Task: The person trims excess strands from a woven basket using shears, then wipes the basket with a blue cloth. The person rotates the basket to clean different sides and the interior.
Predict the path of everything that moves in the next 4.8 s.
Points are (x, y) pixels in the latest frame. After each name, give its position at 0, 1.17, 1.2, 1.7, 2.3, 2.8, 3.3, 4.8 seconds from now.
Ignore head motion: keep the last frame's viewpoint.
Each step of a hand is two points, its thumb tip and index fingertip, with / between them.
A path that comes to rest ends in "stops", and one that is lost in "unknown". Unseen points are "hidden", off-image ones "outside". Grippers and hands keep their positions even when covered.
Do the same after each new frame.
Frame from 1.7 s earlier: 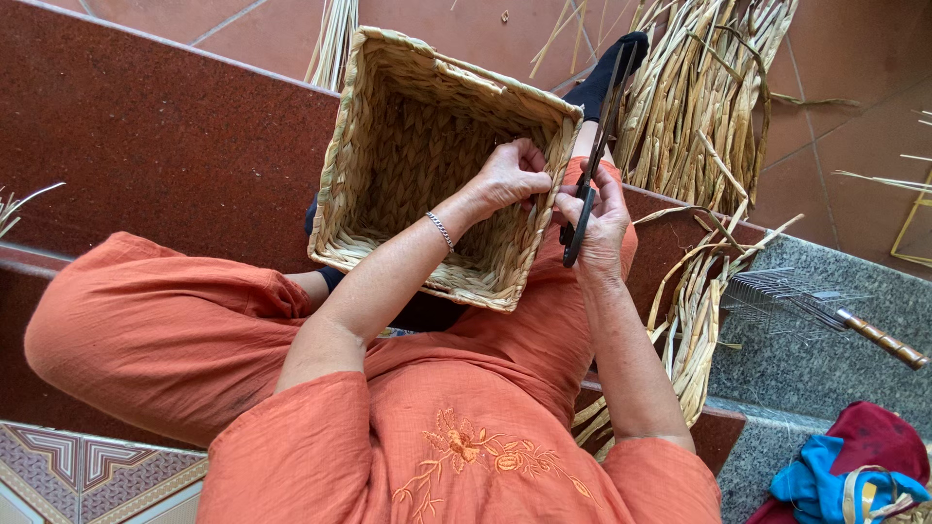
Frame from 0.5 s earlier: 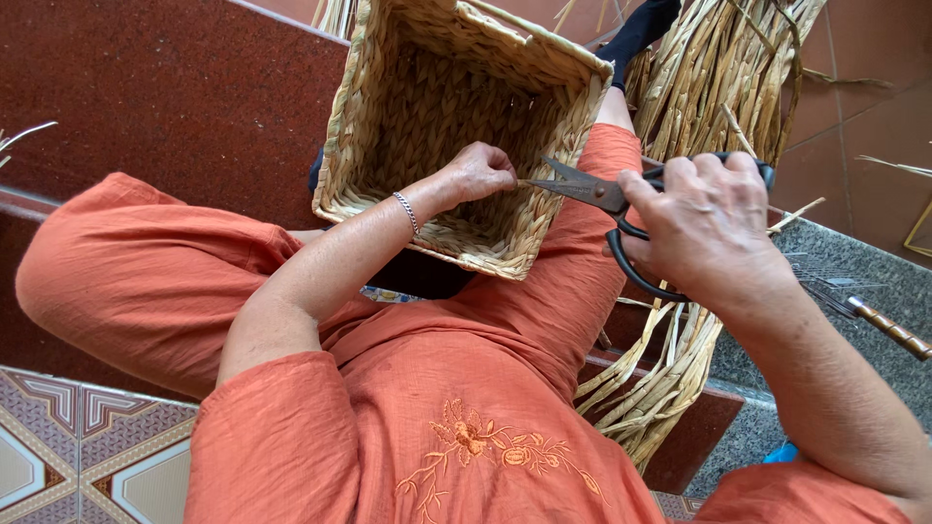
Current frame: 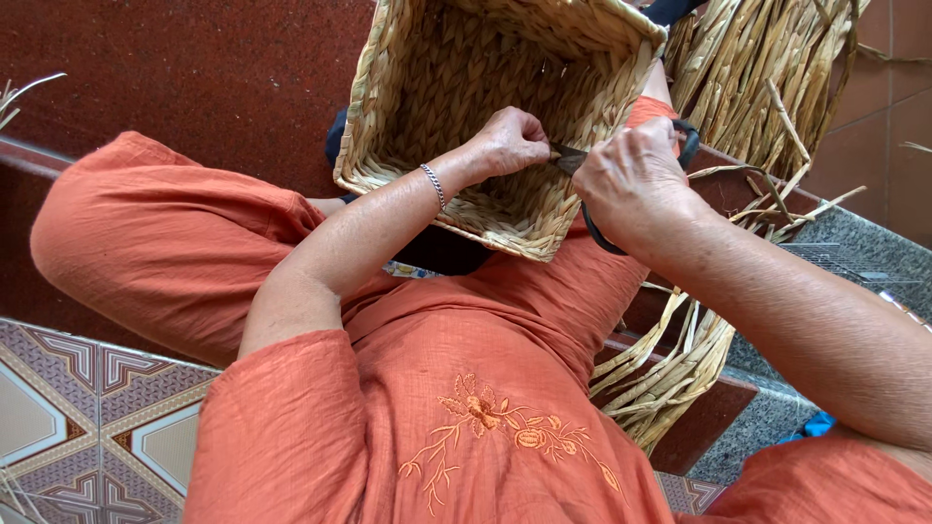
woven basket: (495, 109) (516, 108) (516, 108) (521, 107) (522, 112) (526, 109) (529, 97) (546, 30)
black-handled shears: (604, 167) (514, 224) (512, 223) (503, 241) (731, 142) (703, 116) (715, 68) (724, 104)
left hand: (546, 154)/(539, 155) (454, 184)/(458, 174) (456, 184)/(459, 174) (459, 184)/(460, 179) outside (384, 95)/(372, 85) (424, 47)/(418, 8) (407, 76)/(396, 4)
right hand: (621, 190)/(643, 180) (491, 245)/(543, 231) (489, 243)/(540, 230) (481, 257)/(531, 256) (722, 177)/(720, 128) (703, 131)/(696, 104) (717, 73)/(682, 88) (713, 116)/(727, 76)

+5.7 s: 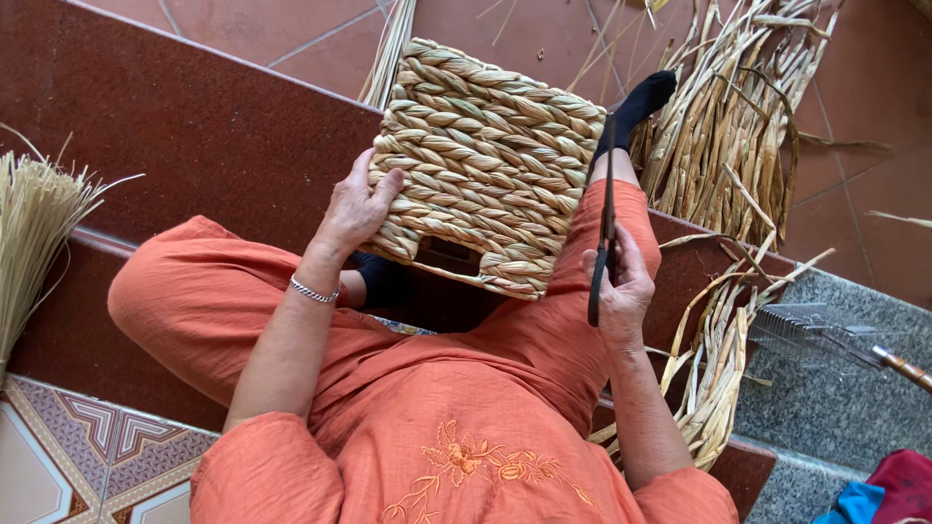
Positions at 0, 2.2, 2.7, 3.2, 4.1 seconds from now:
woven basket: (484, 167) hidden hidden hidden (496, 136)
black-handled shears: (606, 233) (757, 494) (738, 520) stops
blue cloth: (853, 507) (853, 507) outside outside (741, 377)
curled dried strand: hidden outside outside outside (785, 493)
right hand: (590, 256)/(614, 223) (700, 466)/(728, 468) (799, 519)/outside outside (815, 433)/(844, 428)

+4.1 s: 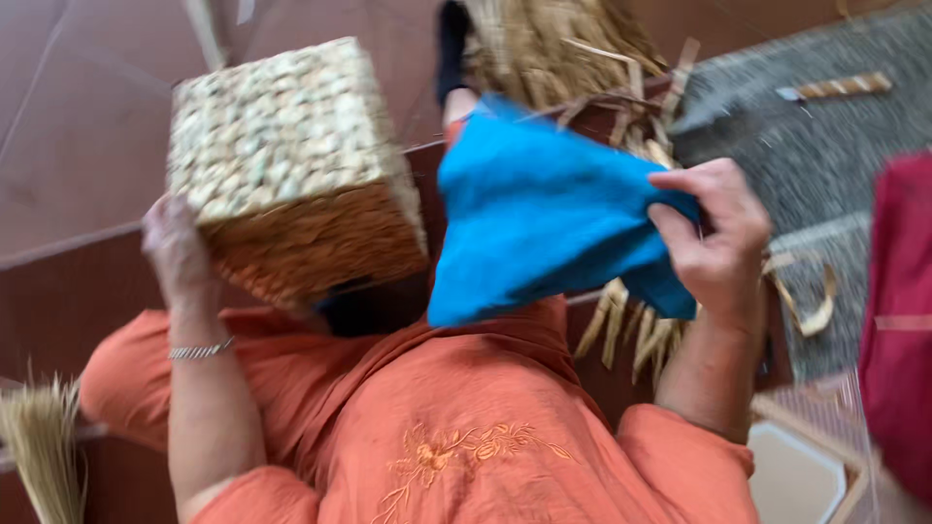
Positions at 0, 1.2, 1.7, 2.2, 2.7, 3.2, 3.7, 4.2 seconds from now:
woven basket: (291, 172) (277, 179) (268, 188) (273, 178) (294, 201) (292, 195) (288, 193) (293, 177)
blue cloth: (553, 218) (320, 89) (245, 189) (211, 250) (206, 157) (248, 116) (316, 120) (314, 223)
left hand: (176, 209)/(177, 199) (195, 241)/(178, 226) (168, 264)/(193, 239) (195, 260)/(204, 240) (180, 267)/(204, 241) (186, 261)/(203, 240) stops
right hand: (654, 220)/(664, 199) (322, 92)/(311, 66) (311, 232)/(279, 225) (287, 292)/(256, 300) (232, 182)/(194, 191) (226, 112)/(187, 94) (311, 147)/(283, 148) (355, 260)/(315, 256)

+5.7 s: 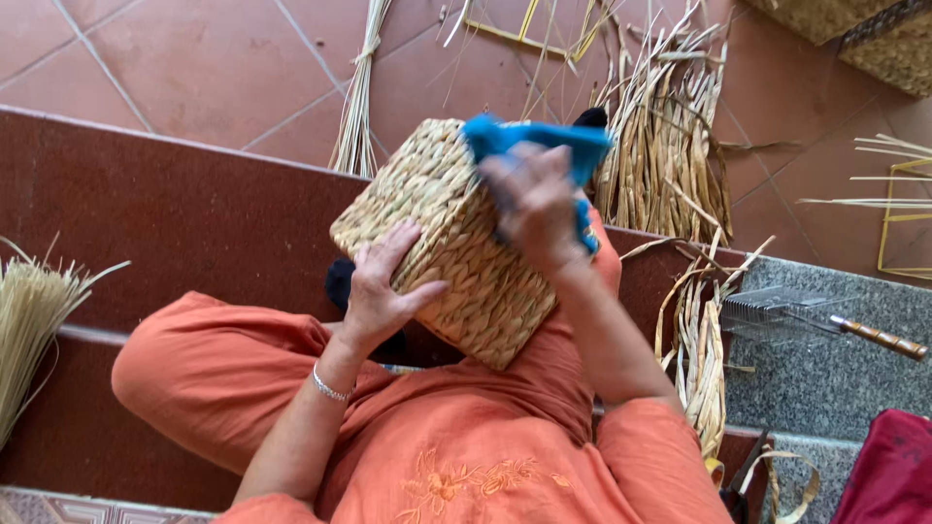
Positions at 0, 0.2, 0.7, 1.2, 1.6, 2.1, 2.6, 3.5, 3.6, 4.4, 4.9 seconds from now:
woven basket: (459, 240) (463, 234) (453, 238) (448, 235) (426, 172) (426, 181) (434, 165) (439, 182) (438, 184) (453, 199) (434, 199)
blue cloth: (539, 160) (553, 161) (539, 177) (541, 191) (550, 208) (553, 182) (459, 243) (575, 249) (579, 233) (507, 357) (424, 294)
left hand: (442, 292)/(416, 230) (444, 284)/(416, 223) (442, 297)/(399, 222) (430, 273)/(408, 233) (462, 286)/(458, 254) (391, 245)/(352, 223) (382, 231)/(382, 220) (409, 241)/(380, 215) (419, 247)/(376, 213) (376, 201)/(364, 165) (426, 338)/(399, 252)
right hand: (497, 185)/(483, 171) (544, 137)/(546, 120) (519, 179)/(505, 166) (517, 130)/(526, 120) (560, 173)/(565, 162) (546, 197)/(579, 158) (443, 286)/(426, 270) (586, 229)/(595, 207) (586, 205)/(607, 173) (501, 338)/(508, 319) (439, 283)/(433, 254)

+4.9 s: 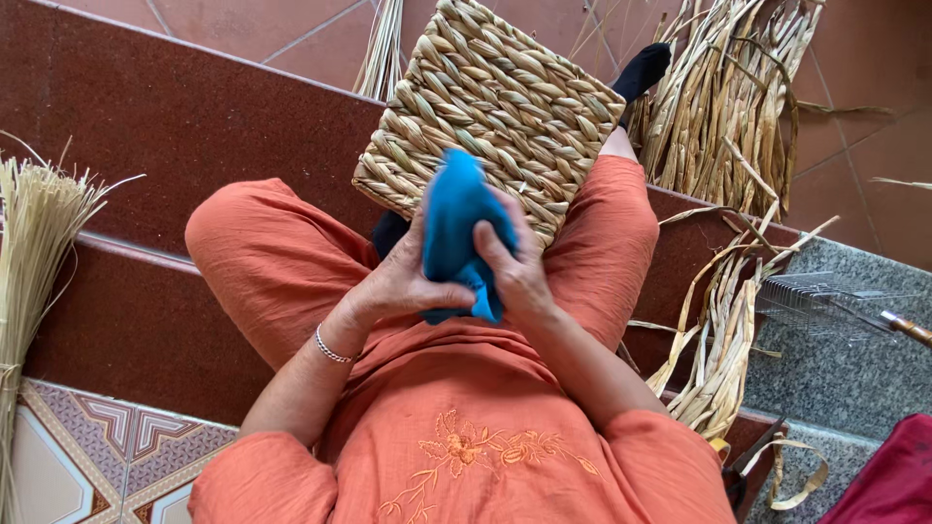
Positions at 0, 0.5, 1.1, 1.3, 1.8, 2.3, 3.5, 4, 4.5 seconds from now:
woven basket: (492, 119) (492, 119) (492, 119) (494, 134) (508, 142) (515, 149) (507, 137) (526, 132) (512, 129)
black-handled shears: (743, 466) (743, 466) (743, 466) (743, 466) (743, 466) (743, 466) (789, 426) (776, 454) (565, 244)
blue cloth: (463, 236) (312, 73) (349, 148) stops
roll of yellow tape: (717, 448) (717, 448) (717, 448) (717, 448) (717, 448) (743, 433) (635, 436) stops
left hand: (464, 284)/(443, 186) (327, 106)/(266, 44) (357, 149)/(346, 138) (413, 196)/(410, 184) (407, 191)/(399, 193) (369, 209)/(369, 204) (375, 194)/(371, 197) (436, 173)/(433, 172) (425, 175)/(424, 173)
right hand: (484, 226)/(479, 192) (586, 218)/(591, 203) (556, 235)/(560, 221) (597, 253)/(598, 244) (660, 370)/(658, 370) (748, 432)/(759, 432) (738, 427)/(762, 429) (737, 444)/(752, 441) (538, 275)/(552, 223)

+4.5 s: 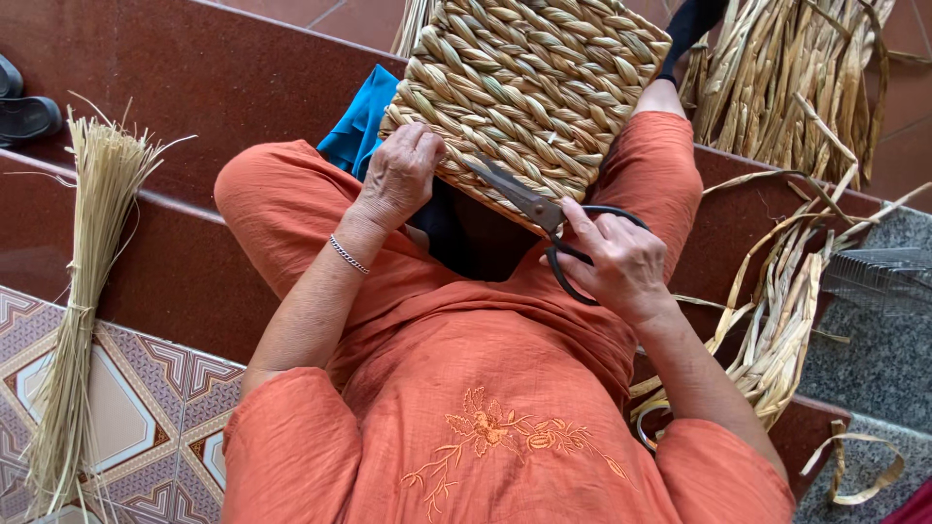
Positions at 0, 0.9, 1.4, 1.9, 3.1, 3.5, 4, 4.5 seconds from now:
woven basket: (524, 99) (525, 93) (528, 102) (525, 105) (512, 100) (506, 101) (510, 103) (502, 106)
black-handled shears: (553, 221) (531, 209) (618, 186) (614, 177) (647, 195) (650, 235) (643, 217) (615, 216)
left hand: (437, 153)/(436, 151) (442, 150)/(441, 147) (421, 101)/(428, 95) (512, 89)/(512, 92) (498, 143)/(507, 139) (528, 158)/(521, 159) (529, 159)/(526, 157) (518, 159)/(517, 157)
right hand: (555, 256)/(569, 200) (547, 235)/(539, 188) (609, 224)/(640, 172) (610, 215)/(635, 164) (643, 226)/(667, 181) (654, 248)/(632, 224) (655, 209)/(642, 248) (621, 232)/(606, 231)

